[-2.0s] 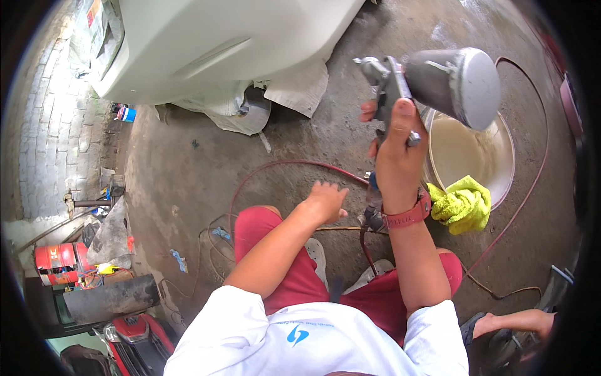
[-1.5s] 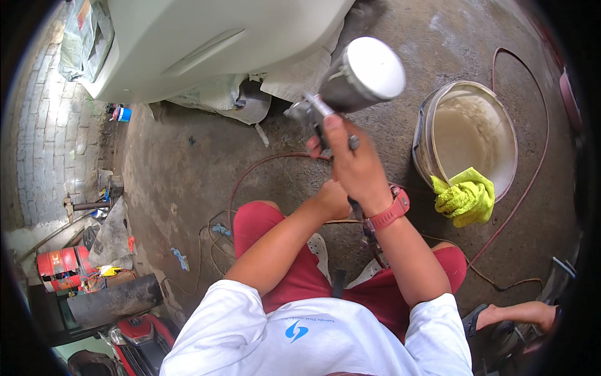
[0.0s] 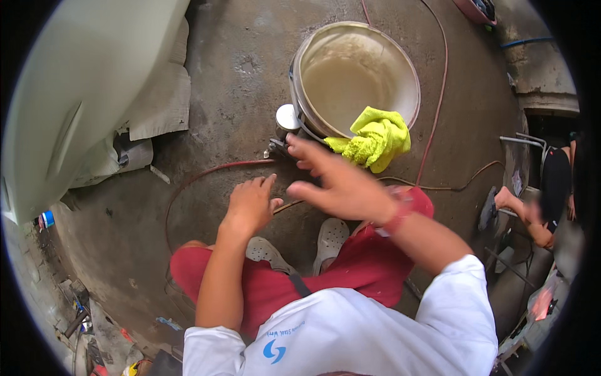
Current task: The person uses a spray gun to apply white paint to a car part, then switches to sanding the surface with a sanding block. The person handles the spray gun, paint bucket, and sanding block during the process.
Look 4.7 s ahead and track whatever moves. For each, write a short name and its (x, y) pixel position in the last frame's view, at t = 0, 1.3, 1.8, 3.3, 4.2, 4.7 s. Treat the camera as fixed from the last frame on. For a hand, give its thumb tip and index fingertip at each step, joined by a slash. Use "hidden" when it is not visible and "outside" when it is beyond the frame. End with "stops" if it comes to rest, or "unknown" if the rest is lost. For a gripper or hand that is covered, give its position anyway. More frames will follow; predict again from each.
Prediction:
black sandpaper piece: hidden (352, 61) (362, 91) (361, 57) (345, 68) (348, 66)
left hand: (280, 202)/(272, 174) (250, 257)/(228, 231) (248, 266)/(225, 242) (239, 253)/(219, 228) (228, 262)/(210, 242) (336, 96)/(316, 85)
right hand: (298, 179)/(301, 134) (361, 53)/(343, 41) (354, 84)/(340, 66) (376, 64)/(370, 45) (358, 67)/(354, 61) (374, 57)/(365, 59)

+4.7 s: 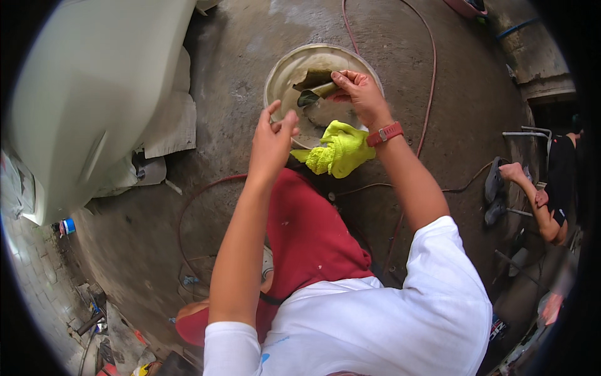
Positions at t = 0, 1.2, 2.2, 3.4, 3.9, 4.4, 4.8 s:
black sandpaper piece: (317, 86) (346, 74) hidden (311, 85) (339, 113) stops
olive and black sandpaper sheet: hidden hidden hidden hidden hidden (311, 103) (299, 89)
rolled olive sandpaper: hidden hidden hidden hidden hidden (316, 92) (325, 76)
left hand: (294, 117)/(284, 108) (270, 132)/(254, 113) (179, 317)/(166, 312) (174, 328)/(171, 325) (181, 337)/(179, 334) (181, 341)/(180, 338) (175, 335)/(174, 331)
right hand: (333, 75)/(326, 78) (357, 73)/(353, 68) (334, 107)/(330, 98) (321, 64)/(310, 67) (333, 120)/(333, 116) (319, 105)/(320, 107) (318, 87)/(310, 85)

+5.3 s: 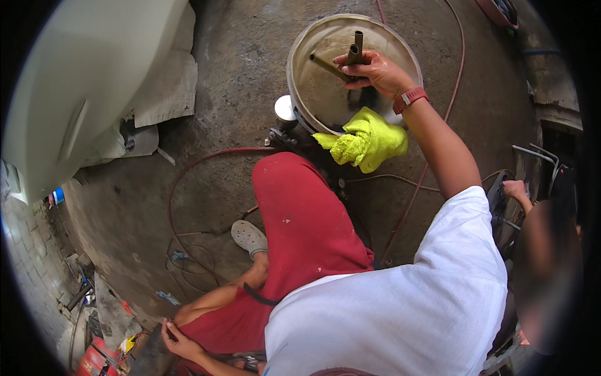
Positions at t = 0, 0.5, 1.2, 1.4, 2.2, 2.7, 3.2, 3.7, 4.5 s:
olive and black sandpaper sheet: (330, 68) (324, 68) (321, 75) (263, 89) (162, 221) (172, 210) (162, 204) (174, 219) (174, 214)
rolled olive sandpaper: (359, 45) (369, 45) (371, 51) (345, 78) hidden hidden hidden hidden hidden
rolled olive sandpaper: (352, 56) (361, 58) (363, 65) (337, 71) hidden hidden hidden hidden hidden
left hand: (167, 324)/(165, 319) (164, 321)/(162, 316) (320, 72)/(317, 72) (256, 89)/(252, 79) (171, 222)/(160, 212) (164, 208)/(159, 194) (166, 209)/(161, 206) (170, 219)/(156, 206) (162, 231)/(155, 224)
right hand: (343, 68)/(336, 62) (346, 68)/(342, 60) (344, 77)/(340, 63) (357, 82)/(356, 41) (180, 225)/(179, 224) (174, 210)/(176, 207) (173, 204)/(171, 202) (173, 206)/(163, 193) (173, 192)/(170, 190)

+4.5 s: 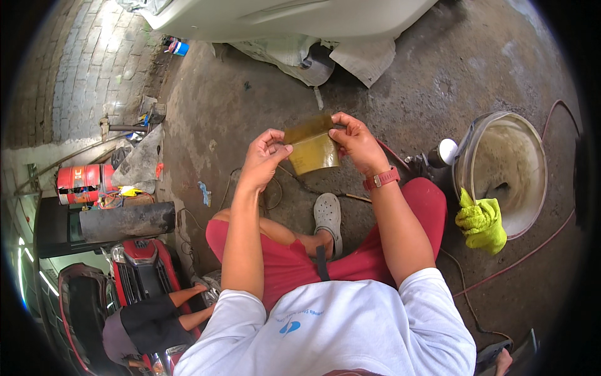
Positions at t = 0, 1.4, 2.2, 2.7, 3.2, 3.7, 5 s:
olive and black sandpaper sheet: (312, 145) (494, 169) (533, 134) (559, 126) hidden hidden (358, 128)
left hand: (289, 148)/(288, 137) (193, 243)/(196, 237) (222, 247)/(218, 226) (193, 259)/(202, 231) (219, 232)/(231, 213) (285, 190)/(272, 158) (368, 83)/(404, 82)
right hand: (329, 130)/(327, 126) (490, 164)/(488, 150) (535, 128)/(527, 126) (547, 137)/(541, 126) (563, 117)/(555, 103) (531, 161)/(530, 156) (356, 125)/(362, 124)

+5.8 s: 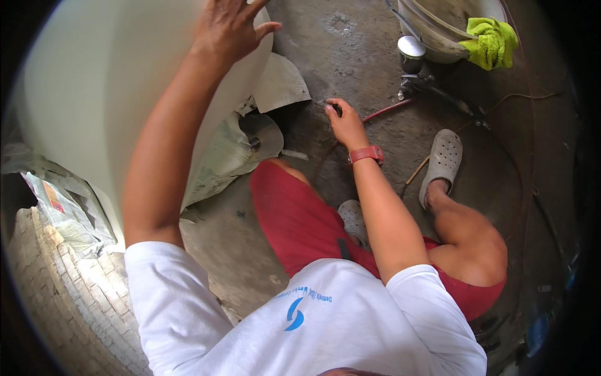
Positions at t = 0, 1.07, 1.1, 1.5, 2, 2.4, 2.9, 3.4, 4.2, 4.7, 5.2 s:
olive and black sandpaper sheet: (332, 107) (347, 107) (348, 107) (348, 94) (377, 72) (345, 84) (226, 39) (268, 47) (230, 82) (225, 80) (221, 96)
left hand: (278, 22)/outside (285, 11)/outside (286, 19)/outside (302, 83)/(313, 42) (291, 14)/outside (296, 100)/(304, 60) (280, 179)/(269, 159) (272, 187)/(264, 171) stops
right hand: (327, 106)/(330, 101) (344, 108)/(339, 97) (343, 109)/(340, 99) (340, 95)/(339, 86) (377, 61)/(363, 50) (346, 81)/(345, 73) (192, 66)/(215, 13) (233, 67)/(255, 25) (206, 105)/(217, 64) (198, 105)/(211, 58) (202, 120)/(208, 74)

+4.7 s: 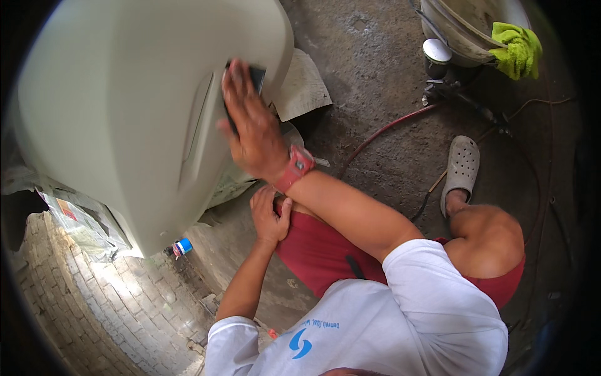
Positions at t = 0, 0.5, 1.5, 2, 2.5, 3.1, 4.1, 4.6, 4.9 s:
olive and black sandpaper sheet: (244, 89) (241, 108) (255, 129) (250, 118) (242, 97) (271, 17) (297, 37) (301, 42) (253, 124)
right hand: (215, 117)/(228, 65) (220, 134)/(225, 84) (243, 148)/(243, 109) (235, 145)/(237, 101) (228, 128)/(229, 80) (242, 55)/(256, 10) (263, 68)/(276, 27) (267, 75)/(281, 35) (244, 152)/(238, 117)

